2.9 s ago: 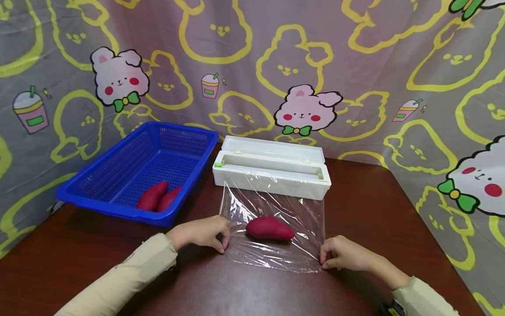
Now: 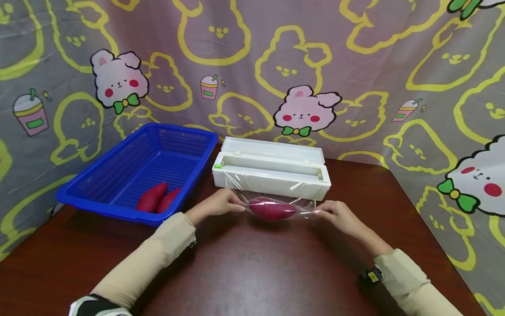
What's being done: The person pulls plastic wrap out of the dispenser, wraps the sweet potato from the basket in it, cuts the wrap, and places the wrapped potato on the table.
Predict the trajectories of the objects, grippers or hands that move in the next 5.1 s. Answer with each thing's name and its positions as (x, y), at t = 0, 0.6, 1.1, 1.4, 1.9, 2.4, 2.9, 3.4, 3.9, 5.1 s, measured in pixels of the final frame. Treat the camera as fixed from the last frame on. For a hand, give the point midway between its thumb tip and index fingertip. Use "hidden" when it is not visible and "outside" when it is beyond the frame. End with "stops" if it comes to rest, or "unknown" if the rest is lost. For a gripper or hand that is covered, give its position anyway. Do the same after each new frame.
red sweet potato: (272, 209) (274, 193) (272, 187) (271, 189) (270, 195) (269, 201) (268, 201) (267, 202) (271, 203) (271, 203)
clear plastic wrap sheet: (273, 202) (275, 193) (274, 188) (273, 189) (271, 195) (270, 200) stops
left hand: (243, 211) (244, 194) (247, 185) (250, 184) (251, 191) (251, 198) (249, 192) (233, 167) (226, 164) (226, 163)
right hand: (315, 215) (316, 194) (301, 189) (294, 193) (288, 195) (286, 201) (285, 204) (285, 201) (285, 192) (221, 159)

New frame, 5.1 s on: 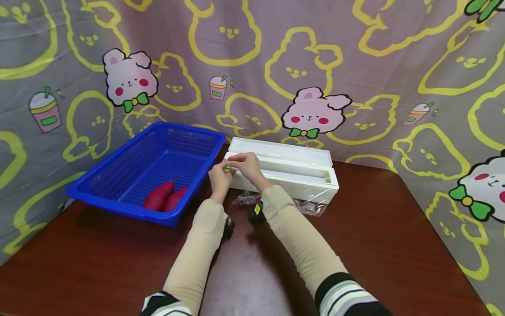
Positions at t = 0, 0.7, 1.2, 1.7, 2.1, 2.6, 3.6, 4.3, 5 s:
green slide cutter: (228, 168) (228, 167) (235, 168) (260, 173) (280, 175) (333, 179) stops
left hand: (233, 164) (229, 165) (233, 167) (232, 169) (233, 169) (232, 169) (237, 170) (245, 167) (238, 173)
right hand: (228, 160) (225, 166) (235, 167) (257, 171) (280, 175) (332, 182) (333, 181) (339, 181) (339, 192)

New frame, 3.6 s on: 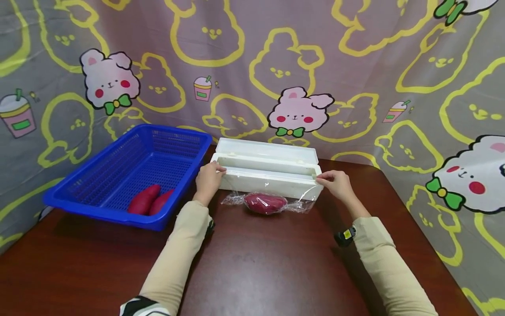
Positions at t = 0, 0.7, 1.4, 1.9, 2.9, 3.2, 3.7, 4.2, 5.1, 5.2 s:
red sweet potato: (265, 204) (265, 204) (265, 204) (265, 204) (265, 204) (268, 220) (268, 221) (269, 224) stops
clear plastic wrap sheet: (267, 202) (267, 202) (267, 202) (266, 203) (267, 224) (268, 224) (267, 221) (268, 223) stops
left hand: (224, 170) (232, 168) (225, 174) (232, 186) (243, 202) (259, 219) (250, 219) (250, 219) (241, 220) (241, 220)
right hand: (318, 179) (324, 178) (324, 189) (309, 188) (300, 211) (280, 222) (283, 222) (286, 219) (289, 227) (288, 228)

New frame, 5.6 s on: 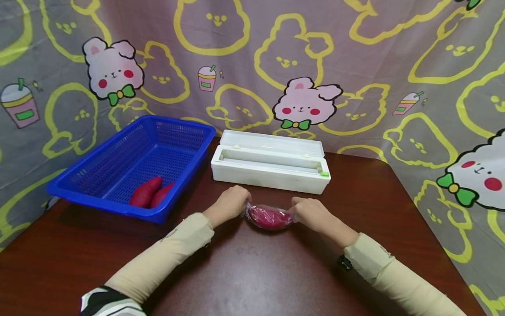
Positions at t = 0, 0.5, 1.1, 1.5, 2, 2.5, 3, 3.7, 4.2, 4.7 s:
red sweet potato: (269, 218) (267, 218) (267, 222) (270, 220) (281, 210) (293, 197) (321, 170) (344, 171) (337, 182) (336, 183)
clear plastic wrap sheet: (269, 217) (268, 217) (267, 223) (271, 221) (282, 211) (295, 197) (323, 171) (344, 171) (337, 182) (336, 184)
left hand: (247, 204) (252, 208) (254, 220) (259, 217) (258, 205) (261, 203) (264, 204) (264, 206) stops
right hand: (290, 219) (281, 214) (275, 224) (278, 222) (291, 216) (303, 206) (330, 181) (350, 180) (342, 190) (338, 191)

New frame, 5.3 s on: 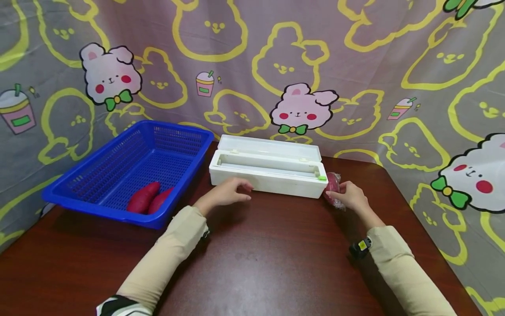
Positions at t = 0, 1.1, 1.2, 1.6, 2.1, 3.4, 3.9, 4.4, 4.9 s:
clear plastic wrap sheet: hidden hidden hidden hidden (272, 171) (280, 171) (279, 168) (282, 166) (285, 165)
left hand: (251, 194) (232, 172) (231, 173) (232, 171) (233, 168) (259, 170) (264, 166) (273, 165) (271, 167)
right hand: (334, 190) (310, 177) (310, 179) (310, 178) (311, 175) (310, 167) (308, 163) stops

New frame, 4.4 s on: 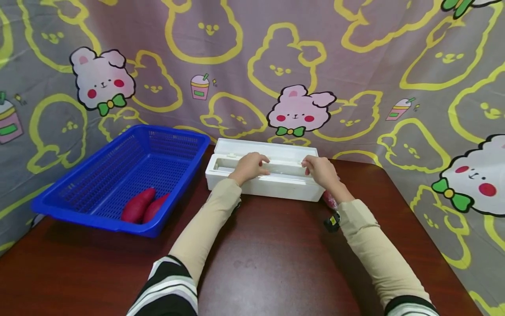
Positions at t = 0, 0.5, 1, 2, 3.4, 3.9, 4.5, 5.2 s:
clear plastic wrap sheet: (280, 169) (283, 169) (276, 166) (275, 165) (271, 165) (269, 164) (268, 160) (270, 156)
left hand: (270, 168) (268, 171) (257, 162) (252, 167) (232, 164) (229, 159) (227, 145) (227, 140)
right hand: (303, 165) (305, 166) (306, 163) (306, 162) (313, 156) (312, 155) (315, 150) (324, 143)

